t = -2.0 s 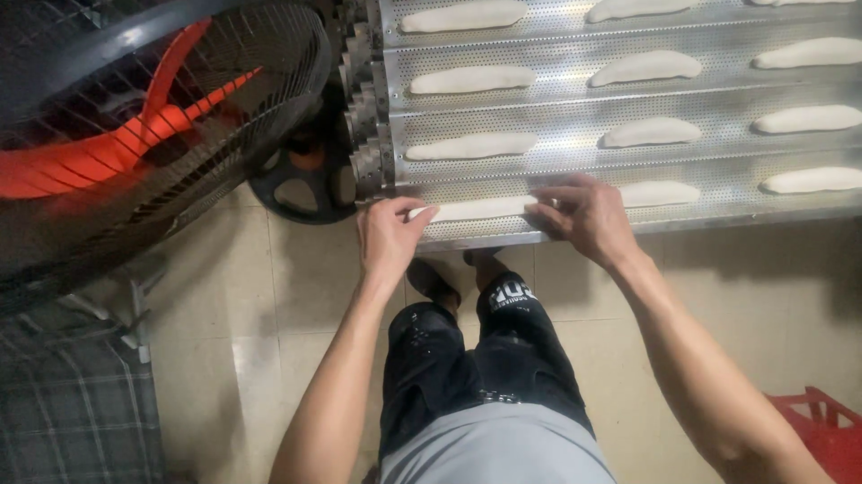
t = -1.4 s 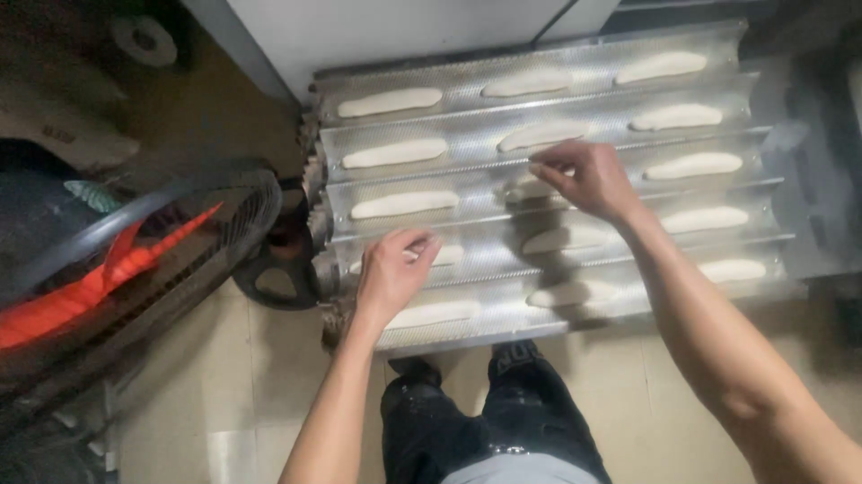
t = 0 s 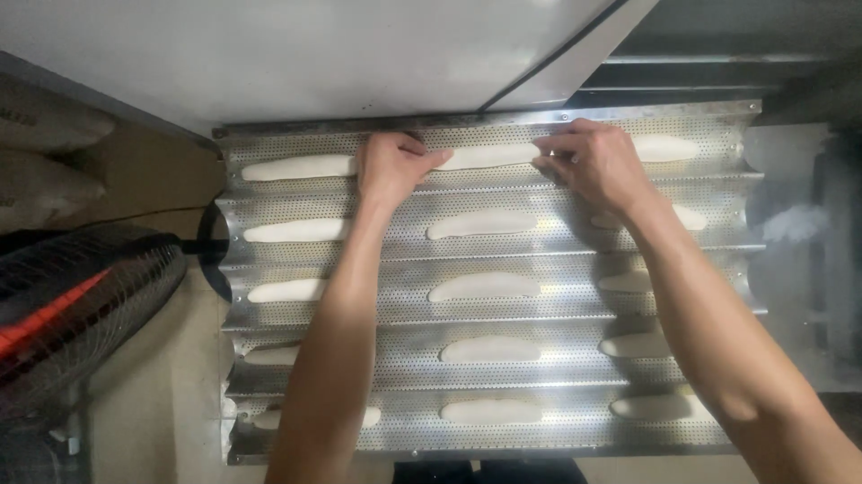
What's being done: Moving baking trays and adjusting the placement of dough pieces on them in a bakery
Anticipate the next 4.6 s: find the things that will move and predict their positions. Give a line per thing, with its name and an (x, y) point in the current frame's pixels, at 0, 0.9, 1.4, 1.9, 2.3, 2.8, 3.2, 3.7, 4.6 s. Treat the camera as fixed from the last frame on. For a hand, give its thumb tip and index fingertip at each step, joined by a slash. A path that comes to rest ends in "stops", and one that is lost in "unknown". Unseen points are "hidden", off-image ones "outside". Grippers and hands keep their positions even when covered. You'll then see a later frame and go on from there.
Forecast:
left hand: (442, 157)/(420, 148) (492, 223)/(478, 205) (449, 218)/(436, 207) (434, 249)/(422, 240) (483, 278)/(484, 282) (466, 286)/(461, 270) (441, 291)/(414, 277) (480, 353)/(485, 363) (433, 349)/(429, 338)
right hand: (536, 161)/(534, 146) (506, 237)/(498, 213) (535, 225)/(533, 210) (478, 292)/(471, 277) (496, 309)/(485, 284) (516, 298)/(510, 272) (539, 300)/(536, 279) (482, 377)/(478, 357) (539, 352)/(537, 340)

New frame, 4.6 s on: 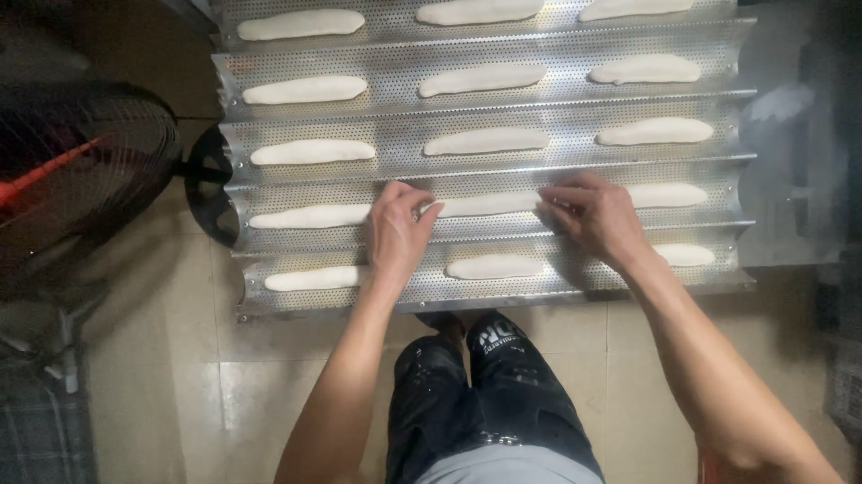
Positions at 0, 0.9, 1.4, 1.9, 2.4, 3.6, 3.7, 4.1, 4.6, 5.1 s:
long white dough piece: (636, 7) (636, 7) (636, 7) (636, 7) (636, 7) (651, 5) stops
left hand: (437, 212)/(433, 204) (492, 273)/(483, 256) (442, 275)/(441, 257) (436, 272)/(431, 262) (516, 181)/(514, 172) (636, 2)/outside (624, 9)/outside (623, 21)/(610, 18) (673, 60)/(651, 50) (637, 61)/(621, 56)
right hand: (540, 210)/(538, 199) (509, 283)/(502, 260) (521, 278)/(520, 256) (535, 272)/(528, 259) (626, 100)/(623, 84) (705, 5)/outside (710, 8)/outside (632, 74)/(624, 57) (672, 76)/(661, 56) (709, 65)/(707, 44)

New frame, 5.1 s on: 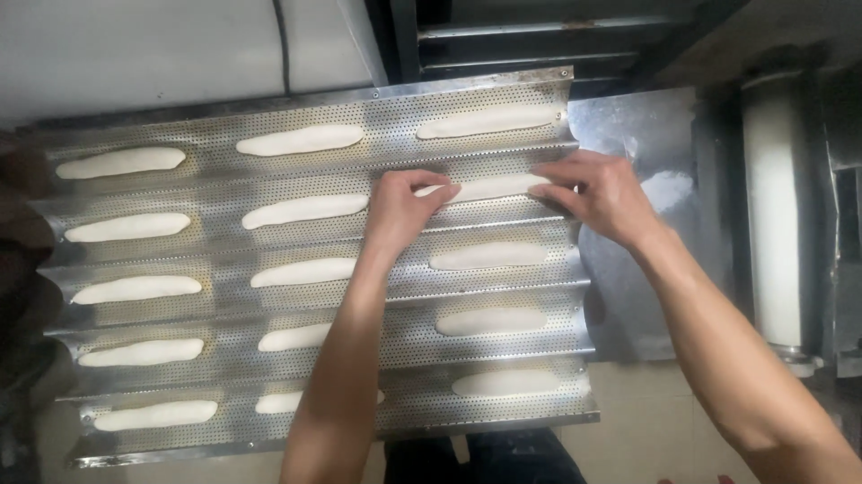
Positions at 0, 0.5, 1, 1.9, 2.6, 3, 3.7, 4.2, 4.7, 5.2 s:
long white dough piece: (506, 383) (506, 383) (506, 383) (506, 383) (506, 383) (506, 383) (499, 393) (504, 393) (494, 376) (481, 425)
left hand: (458, 194)/(448, 183) (436, 226)/(425, 217) (498, 269)/(487, 250) (448, 262)/(421, 259) (490, 352)/(478, 323) (458, 328)/(454, 310) (461, 379)/(462, 364) (504, 407)/(491, 382) (449, 380)/(444, 366) (385, 434)/(382, 414)
right hand: (537, 191)/(534, 171) (486, 257)/(480, 246) (513, 276)/(502, 252) (534, 287)/(534, 264) (503, 342)/(495, 314) (539, 335)/(540, 310) (478, 391)/(469, 378) (523, 408)/(516, 380) (547, 387)/(545, 372) (474, 409)/(465, 379)

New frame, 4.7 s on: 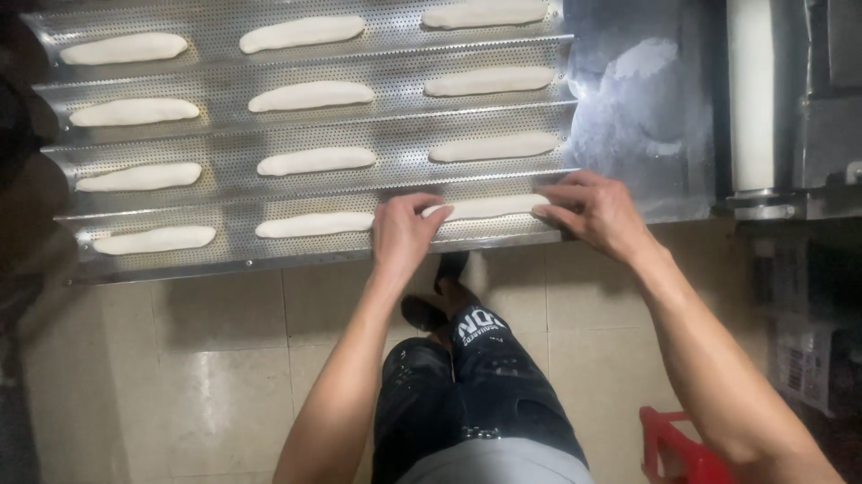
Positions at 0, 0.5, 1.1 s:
left hand: (447, 215)/(442, 204) (388, 218)/(385, 205) outside
right hand: (540, 212)/(539, 197) (472, 194)/(464, 168) outside

